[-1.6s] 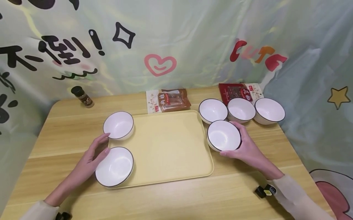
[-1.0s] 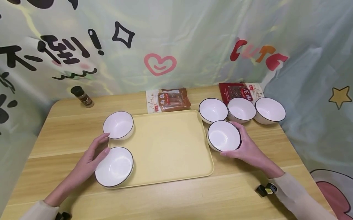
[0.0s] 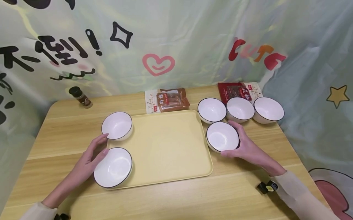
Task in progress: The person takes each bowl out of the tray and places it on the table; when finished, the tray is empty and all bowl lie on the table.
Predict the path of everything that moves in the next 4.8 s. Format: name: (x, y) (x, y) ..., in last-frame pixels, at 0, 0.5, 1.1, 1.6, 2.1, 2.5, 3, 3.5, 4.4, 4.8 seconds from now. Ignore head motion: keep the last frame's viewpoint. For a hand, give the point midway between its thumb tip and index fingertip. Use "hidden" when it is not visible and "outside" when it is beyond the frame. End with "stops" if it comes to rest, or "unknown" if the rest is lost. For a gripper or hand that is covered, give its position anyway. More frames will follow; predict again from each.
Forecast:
left hand: (109, 143) (109, 143) (109, 143) (108, 146) (109, 158) (110, 166) (110, 169) (112, 169) stops
right hand: (229, 136) (235, 124) (215, 113) (179, 110) (151, 112) (136, 114) (124, 120) (120, 124) stops

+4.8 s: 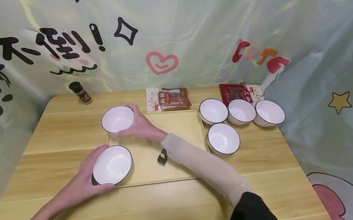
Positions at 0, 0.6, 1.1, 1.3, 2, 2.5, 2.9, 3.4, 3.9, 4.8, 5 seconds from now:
white bowl with dark rim: (118, 120) (122, 115) (131, 107) (138, 104) (176, 96) (206, 98) (228, 104) (251, 113) (261, 127) (257, 137) (256, 137)
right hand: (122, 119) (126, 114) (136, 106) (142, 103) (181, 94) (211, 96) (233, 102) (255, 113) (267, 128) (263, 136) (262, 136)

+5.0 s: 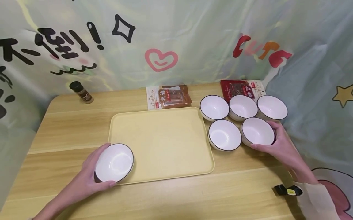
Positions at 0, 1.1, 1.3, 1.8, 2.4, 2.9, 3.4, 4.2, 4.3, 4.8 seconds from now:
left hand: (115, 164) (113, 165) (112, 165) (105, 151) (102, 131) (112, 130) stops
right hand: (264, 133) (265, 131) (270, 126) (269, 120) (238, 115) (206, 119) (165, 131) (130, 156) (127, 159) (120, 163)

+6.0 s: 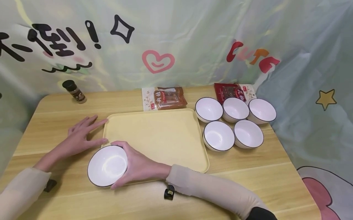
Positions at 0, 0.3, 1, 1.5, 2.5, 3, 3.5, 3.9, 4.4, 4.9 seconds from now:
white bowl with dark rim: (108, 166) (109, 164) (124, 145) (138, 131) (190, 108) (222, 100) (254, 103) (275, 110) (281, 124) (284, 129)
right hand: (113, 165) (114, 163) (130, 145) (144, 131) (195, 108) (227, 99) (260, 102) (281, 110) (287, 125) (290, 130)

